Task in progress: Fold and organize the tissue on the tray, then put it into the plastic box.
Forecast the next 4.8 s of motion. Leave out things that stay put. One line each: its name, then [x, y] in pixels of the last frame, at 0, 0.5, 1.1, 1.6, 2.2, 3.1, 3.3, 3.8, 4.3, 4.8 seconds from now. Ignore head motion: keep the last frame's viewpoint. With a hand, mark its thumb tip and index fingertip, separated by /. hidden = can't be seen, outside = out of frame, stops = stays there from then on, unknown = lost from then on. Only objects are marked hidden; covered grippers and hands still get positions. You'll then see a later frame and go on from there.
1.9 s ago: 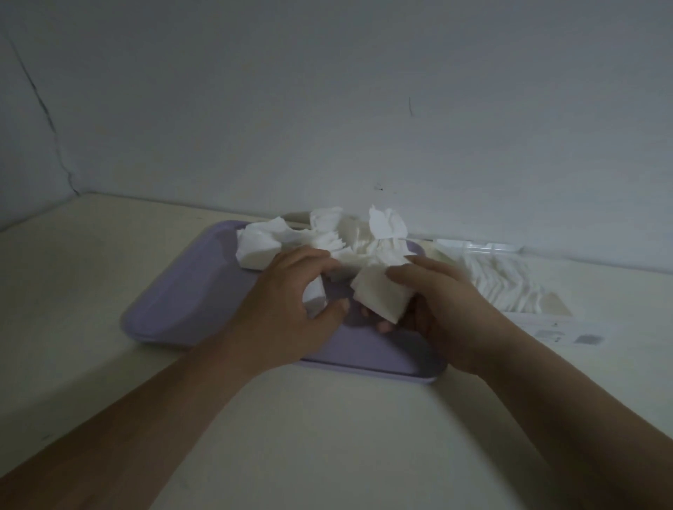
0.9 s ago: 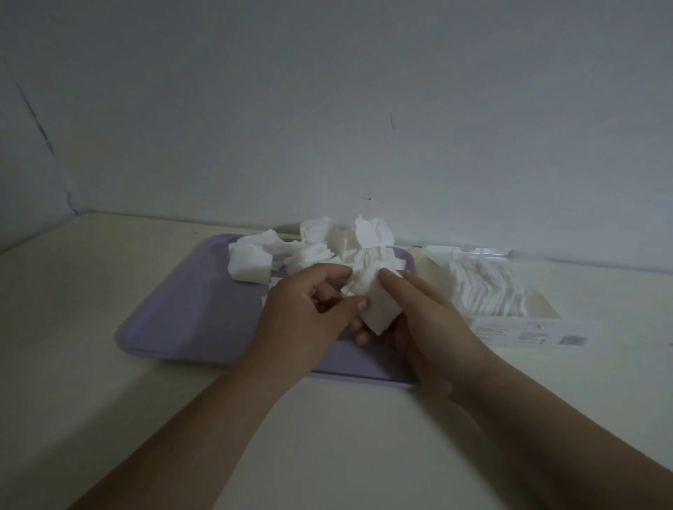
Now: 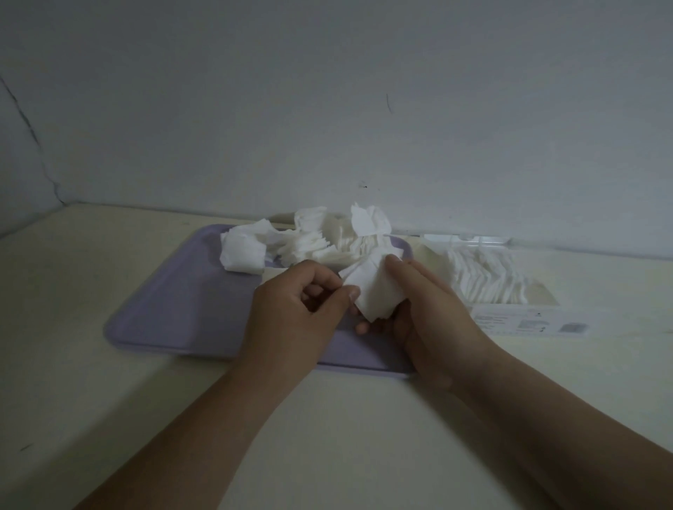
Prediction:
white tissue stack: [374, 285] [369, 281] [359, 294] [348, 299] [348, 288] [356, 295] [359, 296] [354, 306] [353, 304] [355, 300]
white tissue stack: [271, 277] [271, 277] [271, 277] [271, 277] [271, 277] [271, 277] [271, 277] [271, 277] [271, 277] [290, 292]
left hand: [351, 290]/[343, 295] [353, 294]/[348, 279] [364, 317]/[339, 308] [334, 275]/[332, 305] [321, 263]/[327, 277] [342, 302]/[337, 296] [336, 306]/[333, 296] [346, 272]/[339, 285] [334, 277]/[344, 293] [333, 298]/[339, 294]
right hand: [388, 260]/[362, 267] [363, 294]/[352, 275] [374, 312]/[369, 266] [359, 317]/[356, 277] [368, 296]/[367, 300] [352, 305]/[354, 290] [361, 312]/[364, 295] [372, 319]/[353, 292] [369, 314]/[347, 279] [362, 306]/[352, 286]

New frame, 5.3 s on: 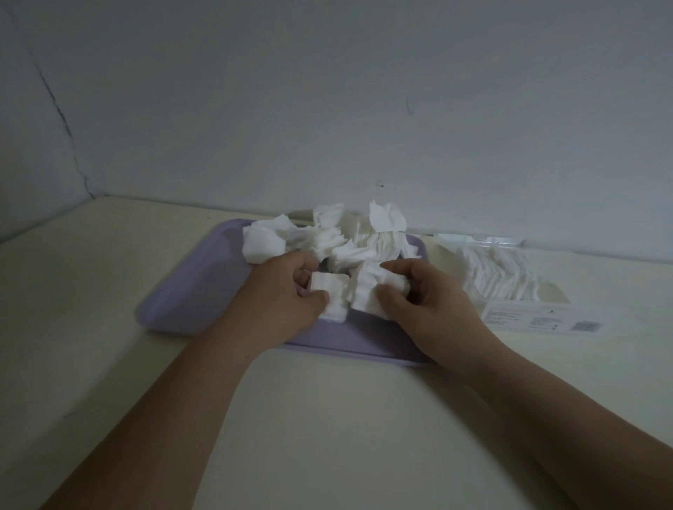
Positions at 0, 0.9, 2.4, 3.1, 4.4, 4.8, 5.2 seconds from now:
white tissue stack: [376, 289] [385, 282] [362, 303] [367, 310] [399, 252] [566, 212] [568, 259]
white tissue stack: [329, 294] [332, 275] hidden hidden hidden hidden hidden
left hand: [325, 293]/[322, 271] [331, 296]/[333, 243] [358, 332]/[349, 289] [355, 286]/[362, 282] [402, 270]/[386, 247] [497, 248]/[496, 230] [520, 286]/[522, 274]
right hand: [383, 288]/[380, 273] [392, 286]/[396, 261] [372, 327]/[369, 281] [360, 300]/[360, 267] [407, 274]/[390, 250] [561, 207]/[563, 223] [566, 270]/[592, 259]

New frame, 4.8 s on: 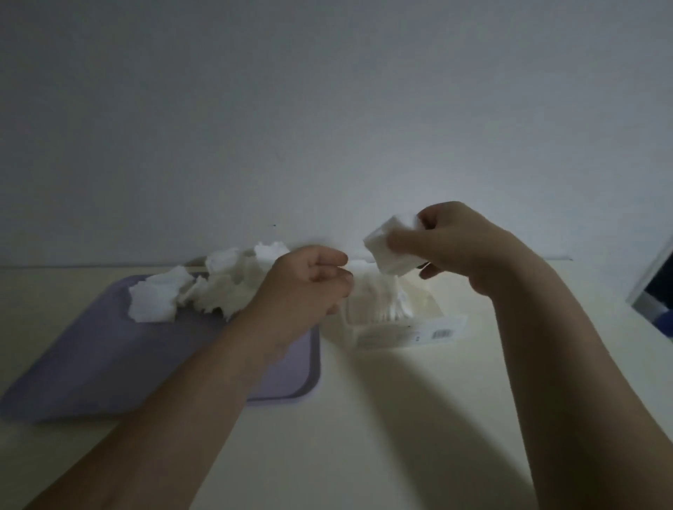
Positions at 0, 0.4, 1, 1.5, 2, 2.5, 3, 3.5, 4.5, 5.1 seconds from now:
white tissue stack: [395, 243] [419, 277] hidden hidden hidden hidden hidden hidden hidden hidden
folded white tissue bundle: hidden [268, 315] [268, 315] [260, 329] [251, 344] [256, 344] [265, 351] [256, 336] [266, 301] [274, 297]
small white tissue stack: hidden [244, 299] [244, 299] [242, 304] [239, 309] [237, 317] [219, 331] [222, 332] [226, 333] [230, 340]
left hand: [348, 280]/[348, 263] [380, 309]/[380, 297] [383, 309]/[379, 305] [290, 306]/[290, 303] [214, 335]/[227, 332] [223, 328]/[235, 309] [203, 343]/[224, 315] [234, 349]/[234, 300] [197, 341]/[218, 309] [221, 355]/[226, 328]
right hand: [388, 240]/[398, 251] [420, 287]/[436, 275] [419, 292]/[425, 285] [433, 256]/[416, 253] [252, 344]/[249, 332] [243, 358]/[257, 346] [262, 351]/[279, 346] [248, 349]/[253, 315] [273, 305]/[263, 311] [281, 300]/[270, 301]

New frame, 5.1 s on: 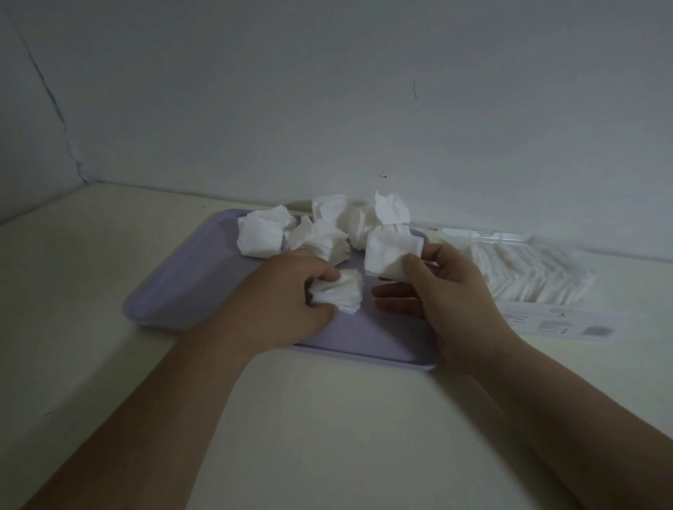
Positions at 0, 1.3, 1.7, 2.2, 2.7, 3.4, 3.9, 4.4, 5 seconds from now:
folded white tissue bundle: [392, 253] [368, 268] [370, 282] [370, 277] [379, 277] [371, 285] [366, 289] [367, 298] [367, 288]
left hand: [334, 304]/[338, 277] [357, 267]/[365, 261] [363, 294]/[364, 252] [369, 292]/[343, 264] [338, 293]/[328, 289] [359, 292]/[367, 262] [360, 295]/[360, 261] [361, 312]/[355, 275] [367, 302]/[372, 285]
right hand: [408, 257]/[397, 256] [386, 268]/[379, 269] [384, 279]/[374, 274] [364, 306]/[373, 280] [385, 287]/[387, 271] [377, 291]/[389, 261] [383, 294]/[380, 262] [384, 308]/[378, 270] [399, 317]/[377, 255]

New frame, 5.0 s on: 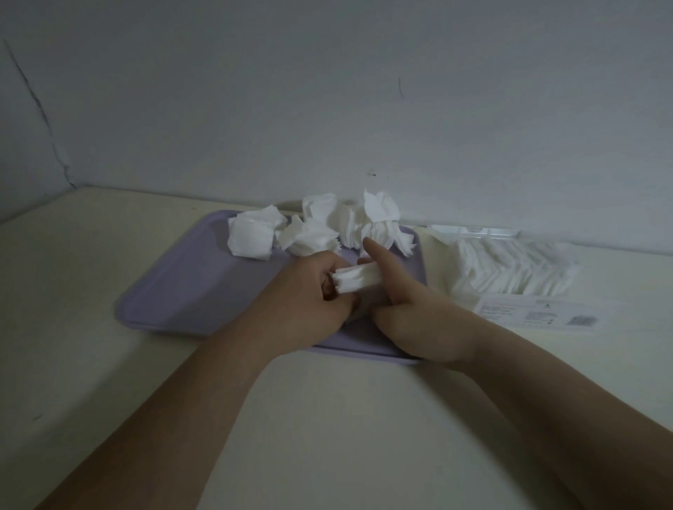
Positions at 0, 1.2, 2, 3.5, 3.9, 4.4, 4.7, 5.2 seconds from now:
folded white tissue bundle: [357, 284] [374, 267] [351, 276] [456, 218] [628, 205] [599, 227] [575, 242] [549, 262]
left hand: [357, 298]/[362, 281] [277, 246]/[291, 235] [348, 278]/[339, 240] [411, 245]/[419, 226] [576, 256]/[587, 252] [570, 279]/[565, 275] [550, 273]/[551, 284] [541, 273]/[534, 287]
right hand: [389, 312]/[367, 251] [376, 272]/[376, 251] [368, 284]/[359, 264] [462, 219]/[460, 218] [635, 195]/[612, 221] [610, 211]/[598, 245] [571, 245]/[583, 261] [567, 273]/[575, 262]

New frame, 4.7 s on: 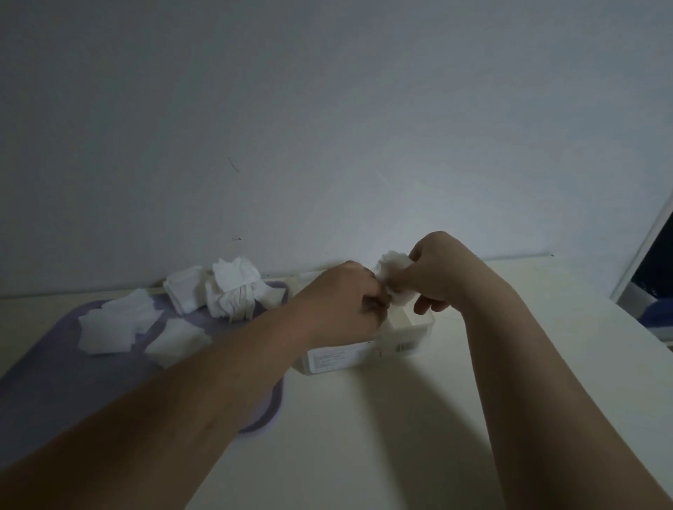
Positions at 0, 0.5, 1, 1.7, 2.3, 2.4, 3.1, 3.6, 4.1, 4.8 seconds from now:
folded white tissue bundle: [395, 276] [381, 297] [381, 302] hidden hidden hidden hidden hidden hidden hidden
loose white tissue stack: [177, 343] [177, 343] [177, 343] [177, 343] [182, 360] [193, 366] [167, 380] [204, 357] [197, 361] [202, 365]
left hand: [381, 307]/[387, 316] [373, 309]/[366, 325] [363, 302]/[357, 310] [305, 318]/[320, 312] [192, 376]/[186, 358] [185, 351]/[186, 361] [183, 382]/[165, 359] [195, 391]/[183, 341] [194, 377]/[202, 358] [154, 343]/[149, 372]
right hand: [391, 279]/[407, 290] [398, 303]/[398, 293] [393, 310]/[393, 293] [321, 323]/[347, 338] [214, 368]/[215, 353] [215, 361]/[224, 354] [178, 383]/[203, 345] [224, 373]/[226, 321] [207, 385]/[205, 325] [214, 374]/[208, 343]

